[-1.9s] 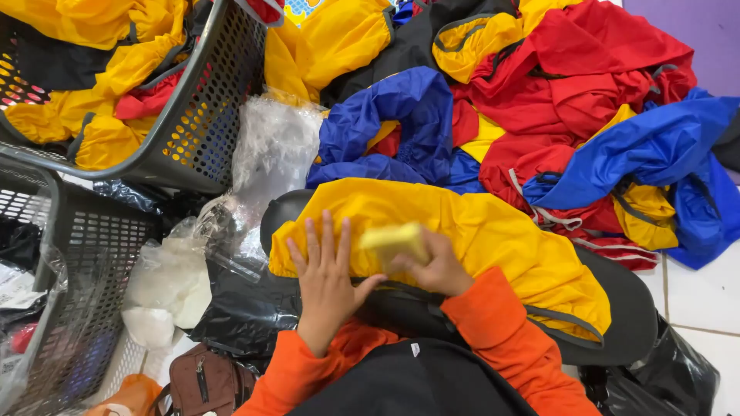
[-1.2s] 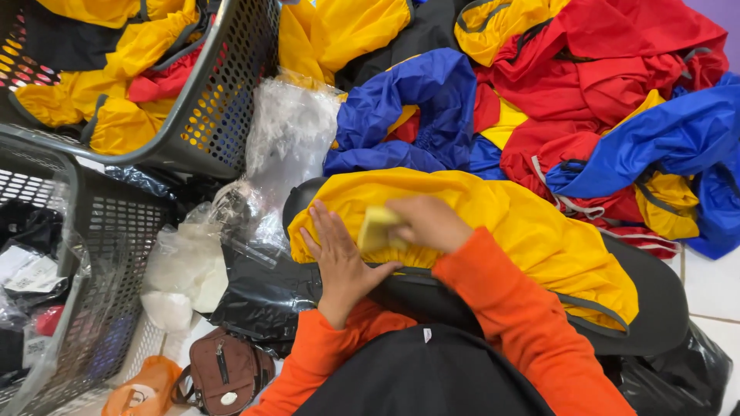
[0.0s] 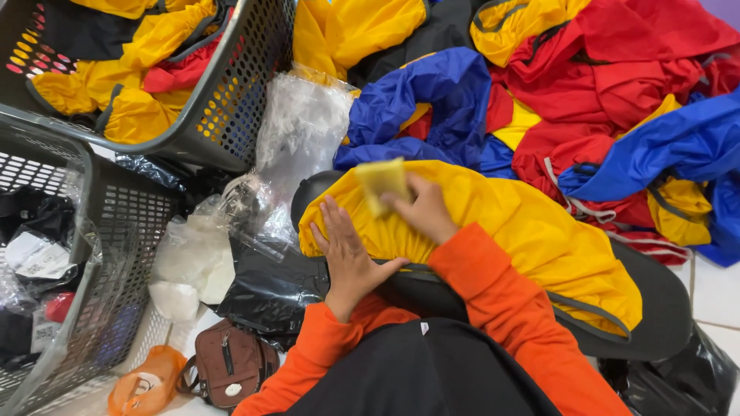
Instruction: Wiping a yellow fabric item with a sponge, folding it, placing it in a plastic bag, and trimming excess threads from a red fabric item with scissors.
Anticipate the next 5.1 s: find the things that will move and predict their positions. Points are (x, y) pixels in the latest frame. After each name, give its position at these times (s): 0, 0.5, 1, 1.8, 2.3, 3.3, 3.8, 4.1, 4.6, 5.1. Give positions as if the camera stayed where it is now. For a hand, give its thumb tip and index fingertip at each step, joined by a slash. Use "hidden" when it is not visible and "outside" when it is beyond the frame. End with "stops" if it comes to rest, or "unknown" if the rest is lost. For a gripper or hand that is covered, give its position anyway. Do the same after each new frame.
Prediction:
yellow fabric cover with grey trim: (474, 225) (464, 221) (462, 228) (459, 229) (462, 227) (472, 233) (475, 230) (471, 228) stops
yellow sponge: (384, 186) (406, 225) (532, 204) (519, 227) (538, 255) (540, 293) (541, 285) (600, 273) (551, 284) (595, 287)
left hand: (403, 256)/(343, 207) (404, 256)/(348, 199) (458, 291)/(487, 259) (479, 290)/(481, 282) (482, 292)/(483, 275) (503, 315)/(528, 300) (505, 291)/(511, 282) (501, 283)/(507, 280) (515, 319)/(524, 277) (508, 285)/(522, 275)
right hand: (383, 199)/(392, 184) (417, 236)/(418, 221) (535, 207)/(538, 205) (518, 238)/(539, 233) (539, 264)/(560, 266) (545, 301)/(560, 298) (545, 301)/(556, 287) (600, 277)/(624, 287) (556, 291)/(571, 288) (594, 297)/(615, 299)

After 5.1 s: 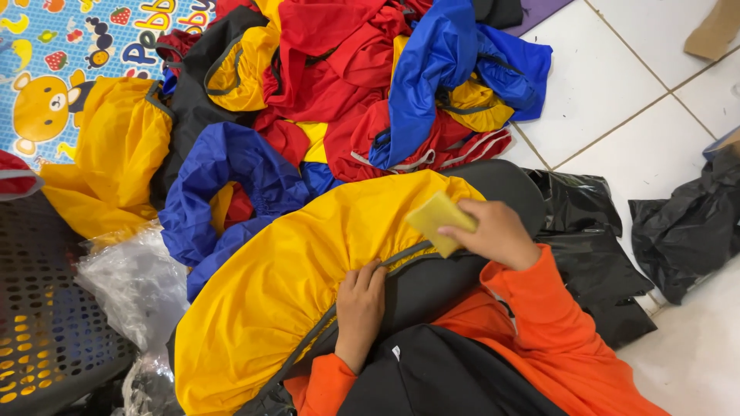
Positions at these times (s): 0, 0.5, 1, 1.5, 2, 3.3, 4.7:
yellow fabric cover with grey trim: (312, 268) (324, 268) (329, 270) (321, 270) (308, 287) (312, 277) (328, 275)
yellow sponge: (441, 223) (409, 245) (495, 189) (477, 218) (392, 252) (415, 258) (458, 154)
left hand: (381, 279)/(382, 264) (409, 303)/(400, 271) (400, 296)/(402, 270) (426, 296)/(418, 258) (438, 299)/(433, 281) (409, 295)/(406, 276) (408, 288)/(401, 278)
right hand: (443, 232)/(461, 218) (414, 251)/(428, 235) (499, 192)/(508, 193) (480, 225)/(488, 218) (405, 257)/(396, 241) (428, 260)/(416, 243) (456, 158)/(462, 151)

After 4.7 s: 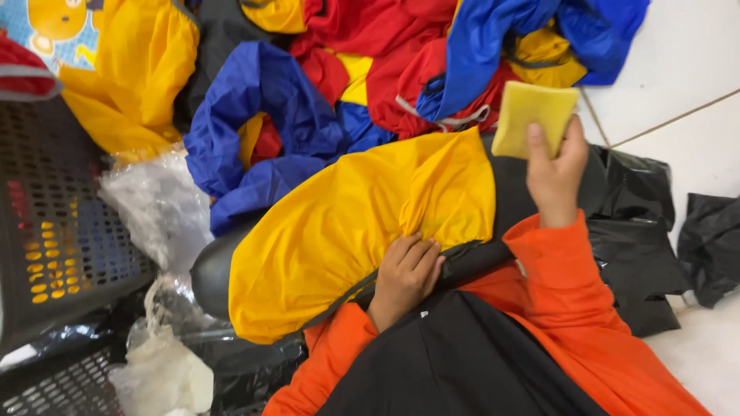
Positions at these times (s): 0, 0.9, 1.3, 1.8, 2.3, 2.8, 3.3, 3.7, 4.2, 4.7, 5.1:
yellow fabric cover with grey trim: (364, 225) (357, 223) (343, 228) (349, 218) (367, 206) (365, 213) (356, 205) (361, 206) (380, 200) (379, 207) (380, 207)
yellow sponge: (533, 120) (384, 206) (382, 205) (380, 204) (387, 197) (379, 200) (375, 205) (414, 163) (310, 175) (346, 158) (499, 179)
left hand: (446, 254)/(439, 243) (230, 282)/(196, 285) (239, 313)/(240, 332) (280, 273)/(276, 289) (400, 263)/(385, 251) (302, 274)/(301, 247) (327, 276)/(320, 272) (402, 274)/(397, 238) (420, 274)/(403, 237) (416, 279)/(399, 245) (404, 279)/(396, 246)
right hand: (531, 124)/(539, 117) (389, 208)/(409, 202) (390, 201)/(404, 197) (394, 198)/(401, 189) (395, 197)/(400, 188) (391, 194)/(398, 189) (386, 196)/(396, 198) (435, 153)/(430, 148) (345, 168)/(330, 151) (376, 163)/(376, 141) (515, 185)/(534, 152)

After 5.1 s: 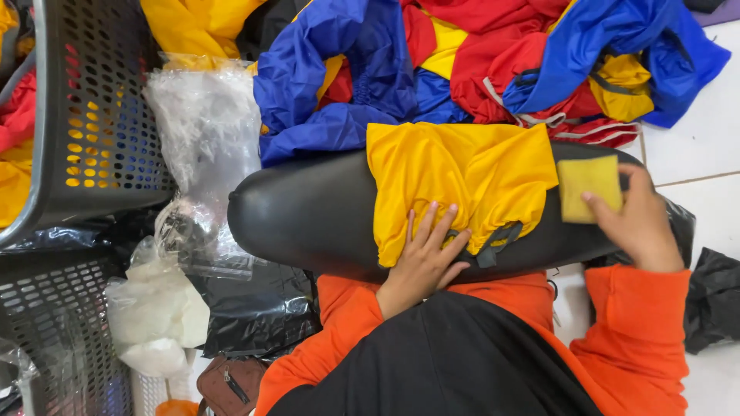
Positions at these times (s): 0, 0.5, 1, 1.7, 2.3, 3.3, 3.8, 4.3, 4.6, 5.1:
yellow fabric cover with grey trim: (460, 185) (463, 187) (465, 188) (454, 197) (443, 208) (449, 216) (467, 213) (455, 213) (450, 208) (460, 205)
yellow sponge: (590, 188) (606, 206) (606, 206) (606, 206) (606, 206) (606, 206) (587, 196) (459, 213) (505, 194) (532, 164)
left hand: (466, 263)/(469, 230) (470, 261)/(499, 230) (505, 273)/(500, 214) (427, 279)/(419, 256) (420, 260)/(416, 231) (413, 227)/(403, 186) (430, 226)/(415, 193) (416, 221)/(411, 190) (415, 216)/(406, 187) (413, 221)/(386, 183)
right hand: (594, 198)/(623, 170) (507, 230)/(526, 224) (507, 247)/(549, 231) (453, 304)/(436, 246) (491, 271)/(484, 215) (524, 179)/(533, 191) (586, 177)/(613, 155) (458, 182)/(463, 181) (512, 163)/(506, 153) (539, 139)/(541, 136)

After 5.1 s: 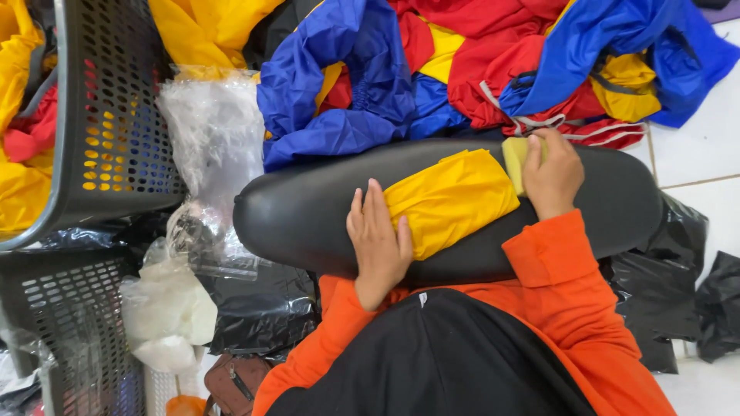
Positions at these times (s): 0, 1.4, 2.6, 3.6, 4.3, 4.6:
yellow fabric cover with grey trim: (449, 203) (461, 221) (469, 224) (430, 220) (415, 226) (406, 246)
yellow sponge: (523, 164) (435, 214) (574, 204) stops
left hand: (404, 219)/(377, 182) (441, 268)/(424, 241) (418, 218)/(418, 183) (411, 246)/(410, 239) (379, 214)/(379, 222) (390, 223)/(378, 230)
right hand: (531, 140)/(534, 137) (436, 193)/(435, 180) (555, 187)/(577, 161) (467, 269)/(462, 222) (450, 216)/(478, 187) (398, 233)/(390, 196)

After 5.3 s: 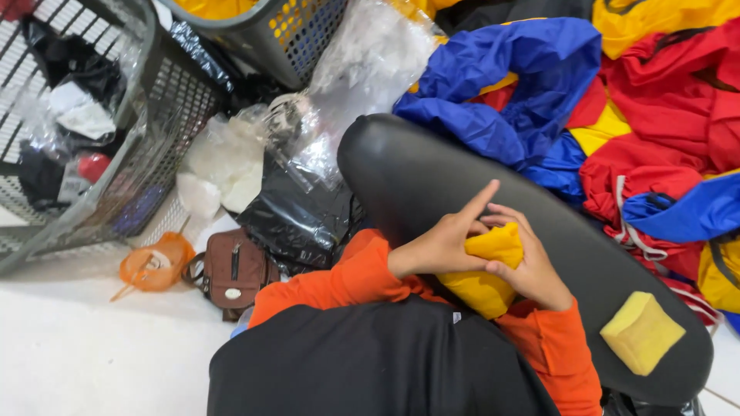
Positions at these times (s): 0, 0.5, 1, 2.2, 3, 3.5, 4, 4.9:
yellow fabric cover with grey trim: (483, 273) (494, 247) (488, 247) (490, 252) (497, 259) (503, 259) (559, 311) (567, 309)
clear plastic bag: hidden (330, 107) (323, 111) (510, 99) (522, 134) (523, 134) (513, 179) (529, 182)
left hand: (491, 270)/(490, 177) (286, 114)/(271, 111) (272, 116)/(262, 109) (431, 127)/(419, 109) (466, 163)/(470, 155) (452, 174)/(472, 166) (471, 222)/(481, 210) (519, 258)/(528, 258)
right hand: (484, 269)/(485, 218) (505, 226)/(507, 220) (497, 225)/(498, 221) (500, 231)/(497, 223) (513, 235)/(503, 217) (539, 246)/(530, 224) (602, 299)/(624, 263) (617, 309)/(637, 290)

